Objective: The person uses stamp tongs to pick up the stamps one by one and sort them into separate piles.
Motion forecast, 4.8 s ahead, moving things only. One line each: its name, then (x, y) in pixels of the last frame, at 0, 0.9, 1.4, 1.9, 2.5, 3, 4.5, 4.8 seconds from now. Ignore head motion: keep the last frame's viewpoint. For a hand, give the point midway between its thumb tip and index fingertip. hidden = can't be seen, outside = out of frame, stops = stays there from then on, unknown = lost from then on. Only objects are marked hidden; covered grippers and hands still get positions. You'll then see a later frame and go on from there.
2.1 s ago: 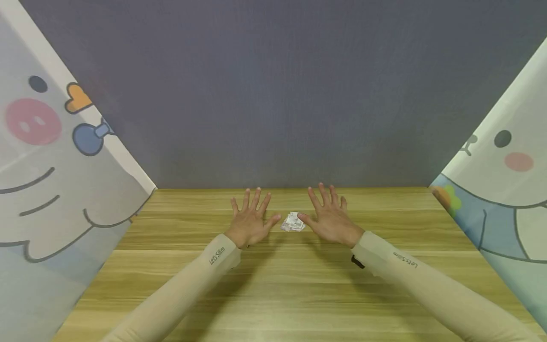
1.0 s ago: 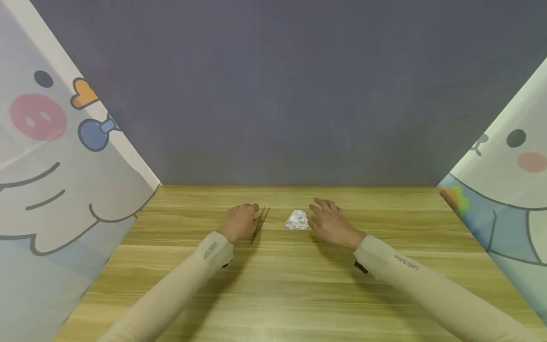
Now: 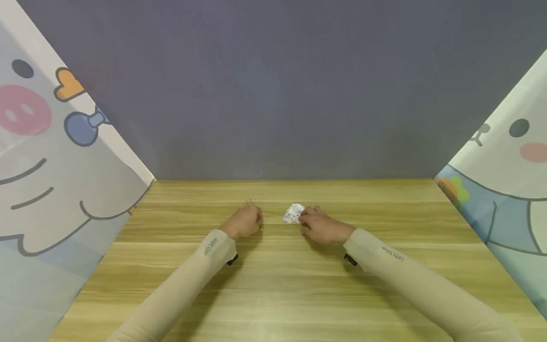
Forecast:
metal stamp tongs: (259, 219) (259, 205) (258, 206) (276, 196) (282, 194) (283, 194) (272, 187) (252, 178)
small white printed stamp: hidden hidden hidden hidden hidden hidden (284, 205) (267, 196)
left hand: (258, 224) (259, 204) (258, 210) (277, 198) (281, 194) (282, 194) (274, 187) (256, 179)

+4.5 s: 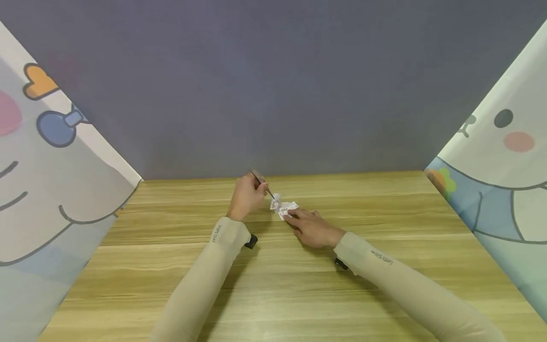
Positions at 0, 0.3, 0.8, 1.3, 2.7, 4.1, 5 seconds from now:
metal stamp tongs: (262, 184) (242, 176) (221, 178) (209, 187) (242, 186) (277, 191) (272, 188)
small white printed stamp: (275, 202) (258, 194) (237, 196) (223, 205) hidden (226, 209) (226, 209)
left hand: (264, 184) (245, 177) (224, 179) (210, 187) (244, 188) (281, 196) (273, 189)

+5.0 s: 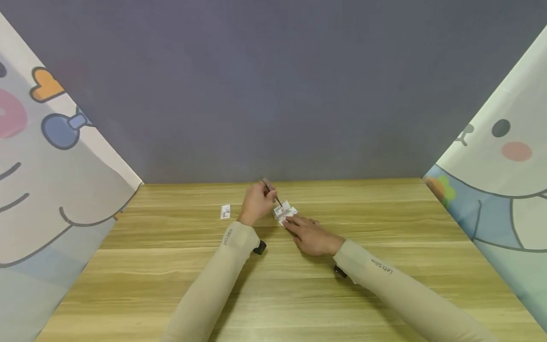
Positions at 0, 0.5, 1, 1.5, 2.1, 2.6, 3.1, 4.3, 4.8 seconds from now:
metal stamp tongs: (273, 193) (246, 179) (226, 176) (219, 180) (210, 193) (206, 188) (249, 191) (277, 200) (274, 197)
small white printed stamp: (281, 209) (263, 195) (248, 192) (240, 197) (222, 210) stops
left hand: (274, 193) (248, 179) (231, 178) (223, 183) (208, 195) (207, 193) (249, 193) (280, 204) (277, 199)

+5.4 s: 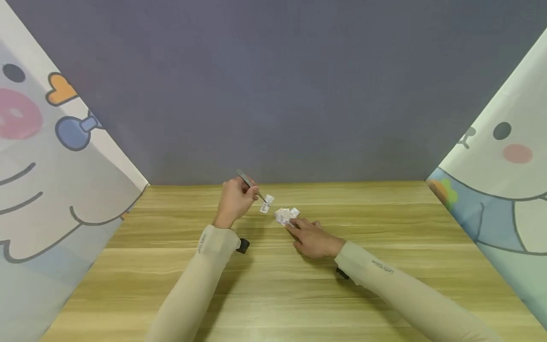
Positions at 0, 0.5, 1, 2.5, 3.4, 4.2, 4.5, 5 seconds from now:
metal stamp tongs: (251, 186) (225, 179) (210, 188) (268, 197) (273, 184) (314, 191) (317, 195) (307, 194)
small white printed stamp: (267, 203) (246, 195) (235, 221) stops
small pale pinkish stamp: hidden hidden hidden hidden (290, 204) (326, 214) (328, 213) (331, 210)
left hand: (255, 188) (230, 182) (211, 189) (270, 198) (278, 186) (317, 194) (321, 197) (310, 195)
right hand: (288, 237) (288, 238) (289, 237) (287, 234) (310, 222) (333, 219) (332, 226) (330, 226)

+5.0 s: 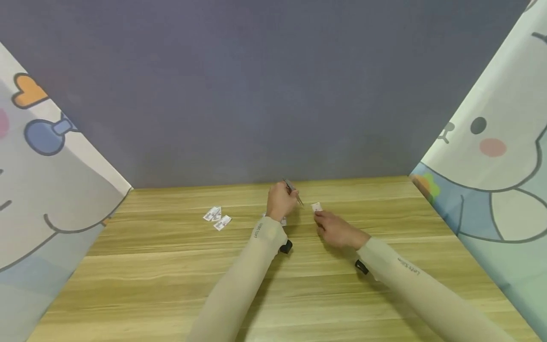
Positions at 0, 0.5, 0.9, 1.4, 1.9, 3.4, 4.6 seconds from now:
metal stamp tongs: (294, 193) (261, 191) (259, 195) (260, 195) (262, 197) (295, 184) (281, 190)
small pale pinkish stamp: hidden hidden hidden hidden hidden (307, 200) (316, 208)
left hand: (296, 194) (264, 192) (261, 197) (264, 198) (265, 199) (299, 185) (284, 190)
right hand: (317, 224) (318, 223) (308, 223) (273, 236) (273, 237) (312, 212) (314, 223)

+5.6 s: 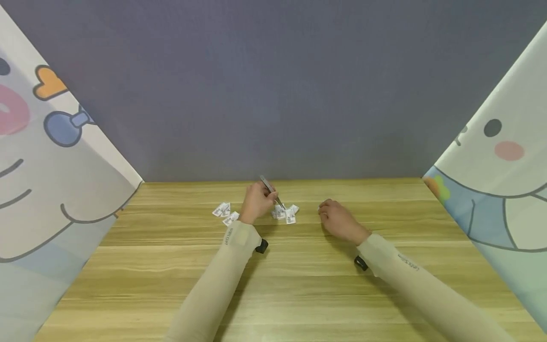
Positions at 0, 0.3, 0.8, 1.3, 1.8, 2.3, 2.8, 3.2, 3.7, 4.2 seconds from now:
metal stamp tongs: (273, 193) (275, 194) (276, 195) (280, 194) (281, 195) (279, 191) (253, 181) (220, 181) (216, 192) (216, 185)
small white printed stamp: (291, 218) (291, 218) (291, 218) (291, 218) (290, 218) (289, 213) (268, 202) (236, 201) (224, 210) (225, 211)
left hand: (276, 195) (278, 195) (280, 198) (282, 197) (283, 199) (281, 193) (255, 183) (222, 183) (213, 192) (217, 187)
right hand: (318, 217) (296, 228) (296, 233) (297, 232) (296, 233) (295, 235) (295, 237) (295, 237) (295, 238) (294, 232)

